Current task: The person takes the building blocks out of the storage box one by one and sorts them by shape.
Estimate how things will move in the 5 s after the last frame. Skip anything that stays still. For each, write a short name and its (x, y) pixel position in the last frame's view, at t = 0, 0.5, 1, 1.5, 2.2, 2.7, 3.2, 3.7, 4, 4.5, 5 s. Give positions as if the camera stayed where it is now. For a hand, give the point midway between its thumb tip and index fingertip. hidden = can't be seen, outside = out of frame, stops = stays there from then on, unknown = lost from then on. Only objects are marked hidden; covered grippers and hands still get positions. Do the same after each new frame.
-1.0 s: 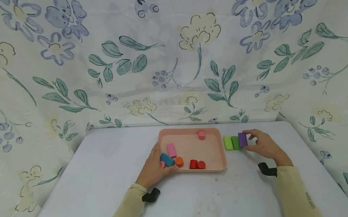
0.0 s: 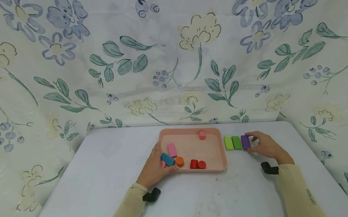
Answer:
right hand: (236, 142) (236, 143) (236, 143) (236, 142) (227, 140) (218, 140) (201, 140) (189, 143) (182, 143) (173, 143) (167, 143)

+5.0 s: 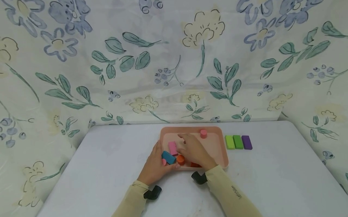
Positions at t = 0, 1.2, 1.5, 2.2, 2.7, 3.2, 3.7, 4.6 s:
pink rectangular block: (173, 148) (173, 148) (173, 148) (174, 147) (178, 146) (183, 145) (187, 145) (199, 145)
right hand: (169, 141) (163, 146) (163, 147) (165, 146) (169, 144) (174, 144) (178, 144) (189, 145)

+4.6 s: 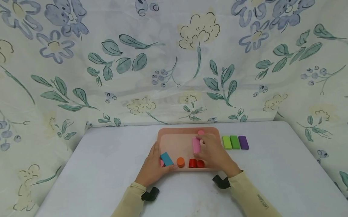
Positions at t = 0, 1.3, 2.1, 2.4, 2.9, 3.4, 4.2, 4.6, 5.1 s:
pink rectangular block: (196, 146) (217, 143) (232, 141) (238, 140) (243, 139) (248, 139) (251, 140) stops
right hand: (187, 145) (208, 143) (222, 141) (228, 140) (233, 139) (238, 139) (241, 140) stops

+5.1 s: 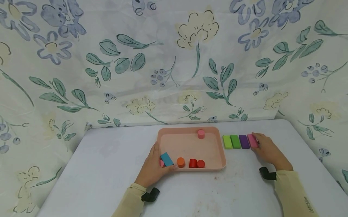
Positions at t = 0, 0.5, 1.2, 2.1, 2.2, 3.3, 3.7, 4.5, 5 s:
right hand: (242, 141) (243, 141) (241, 138) (218, 140) (216, 140) (186, 148) (173, 150) (161, 156) (157, 158)

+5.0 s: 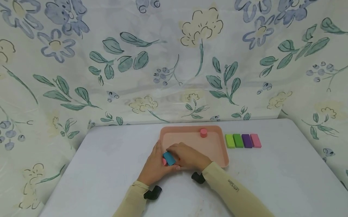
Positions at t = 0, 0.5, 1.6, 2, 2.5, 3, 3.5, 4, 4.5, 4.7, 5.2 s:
blue rectangular block: (169, 159) (169, 159) (174, 154) (177, 152) (185, 149) (194, 147) (204, 146) (214, 145) (225, 144) (230, 143) (243, 141)
right hand: (160, 156) (160, 157) (165, 152) (168, 151) (176, 149) (184, 147) (194, 145) (201, 144) (215, 143) (221, 142) (233, 142)

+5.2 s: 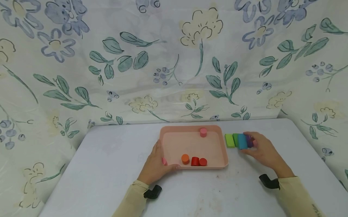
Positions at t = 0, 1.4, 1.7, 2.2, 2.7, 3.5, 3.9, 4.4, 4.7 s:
blue rectangular block: (243, 141) (259, 139) (261, 139) (264, 139) stops
right hand: (232, 141) (249, 139) (251, 139) (254, 139) (253, 139) (255, 140) (251, 139) (237, 140) (226, 142)

